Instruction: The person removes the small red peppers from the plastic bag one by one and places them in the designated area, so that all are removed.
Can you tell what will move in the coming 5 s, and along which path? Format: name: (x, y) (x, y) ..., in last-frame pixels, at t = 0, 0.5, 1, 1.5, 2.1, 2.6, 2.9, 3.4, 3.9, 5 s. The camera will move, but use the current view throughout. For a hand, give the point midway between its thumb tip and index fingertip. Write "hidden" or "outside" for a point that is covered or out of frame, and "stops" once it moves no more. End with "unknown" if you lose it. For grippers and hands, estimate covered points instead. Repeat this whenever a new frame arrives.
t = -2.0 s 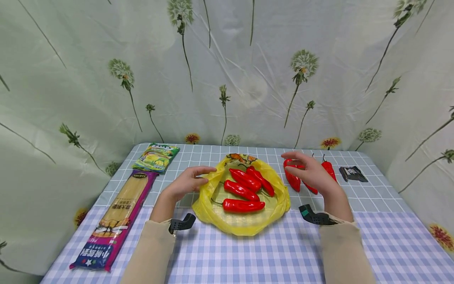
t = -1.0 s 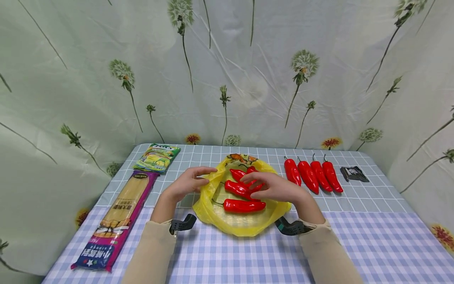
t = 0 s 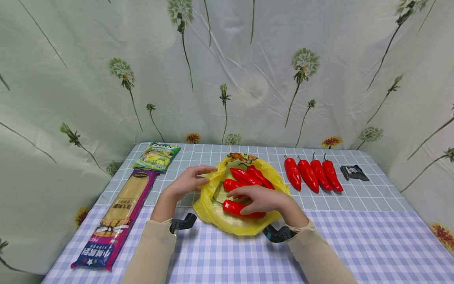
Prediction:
red pepper: (242, 210) (242, 214) (243, 215) (245, 210) (251, 203) (263, 198) (273, 193) (293, 193) (300, 195) (305, 204)
right hand: (231, 207) (229, 210) (229, 211) (231, 204) (239, 193) (252, 186) (262, 181) (282, 179) (290, 180) (294, 188)

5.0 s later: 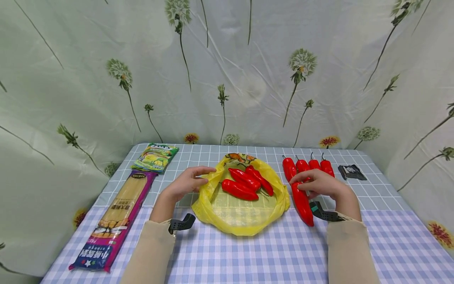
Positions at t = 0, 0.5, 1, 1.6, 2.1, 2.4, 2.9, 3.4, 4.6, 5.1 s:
red pepper: (239, 190) (239, 190) (239, 190) (239, 190) (239, 190) (239, 190) (239, 190) (239, 190) (241, 203) (243, 202)
right hand: (292, 188) (293, 191) (294, 193) (295, 185) (284, 173) (275, 171) (257, 172) (239, 181) (230, 200) (231, 196)

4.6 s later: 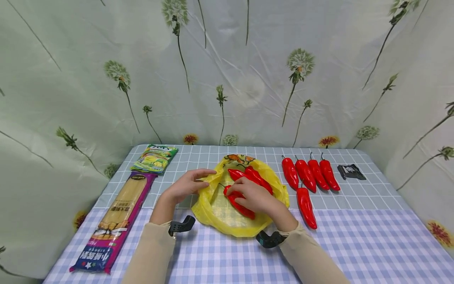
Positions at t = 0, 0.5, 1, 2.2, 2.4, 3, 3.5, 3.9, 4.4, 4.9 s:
red pepper: (240, 204) (242, 203) (265, 195) (321, 197) (323, 203) (323, 214) stops
right hand: (229, 200) (230, 196) (254, 184) (311, 183) (314, 188) (314, 195) (314, 192) (307, 180) (287, 172) (262, 176)

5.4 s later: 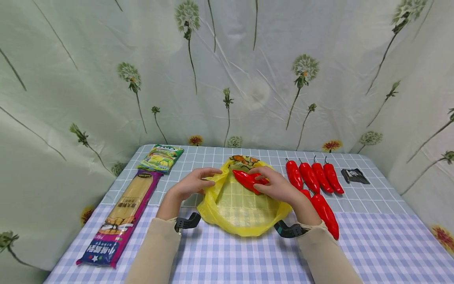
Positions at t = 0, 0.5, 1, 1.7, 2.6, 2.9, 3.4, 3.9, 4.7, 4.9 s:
red pepper: (248, 181) (249, 181) (248, 183) (247, 187) (245, 201) (244, 200) (247, 187) (258, 180) (280, 169) (288, 169)
right hand: (250, 181) (248, 183) (246, 190) (249, 197) (242, 206) (241, 204) (242, 190) (251, 181) (273, 168) (279, 167)

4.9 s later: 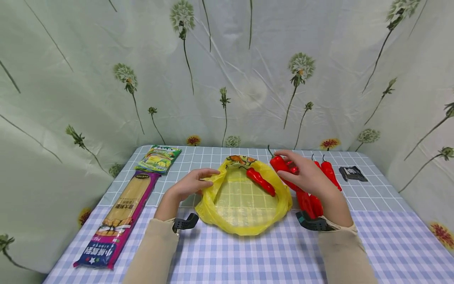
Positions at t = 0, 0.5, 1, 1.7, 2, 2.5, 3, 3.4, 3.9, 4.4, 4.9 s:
red pepper: (284, 168) (303, 172) (322, 176) (336, 191) (337, 196) (337, 201) (338, 205) stops
right hand: (276, 166) (295, 164) (312, 162) (326, 179) (327, 184) (328, 187) (328, 191) (328, 191) (323, 184) (313, 176) (300, 170)

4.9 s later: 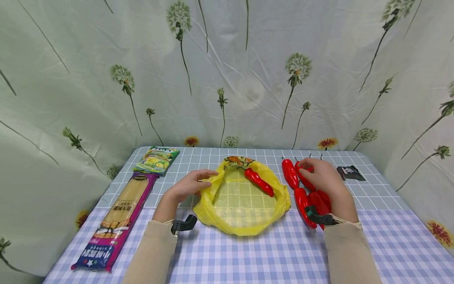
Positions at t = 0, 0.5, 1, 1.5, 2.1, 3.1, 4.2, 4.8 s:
red pepper: (260, 182) (260, 182) (260, 182) (260, 182) (255, 178) (255, 188) (254, 199) (254, 189)
right hand: (298, 170) (283, 166) (267, 167) (256, 172) (250, 178) (247, 187) (241, 191) (243, 182)

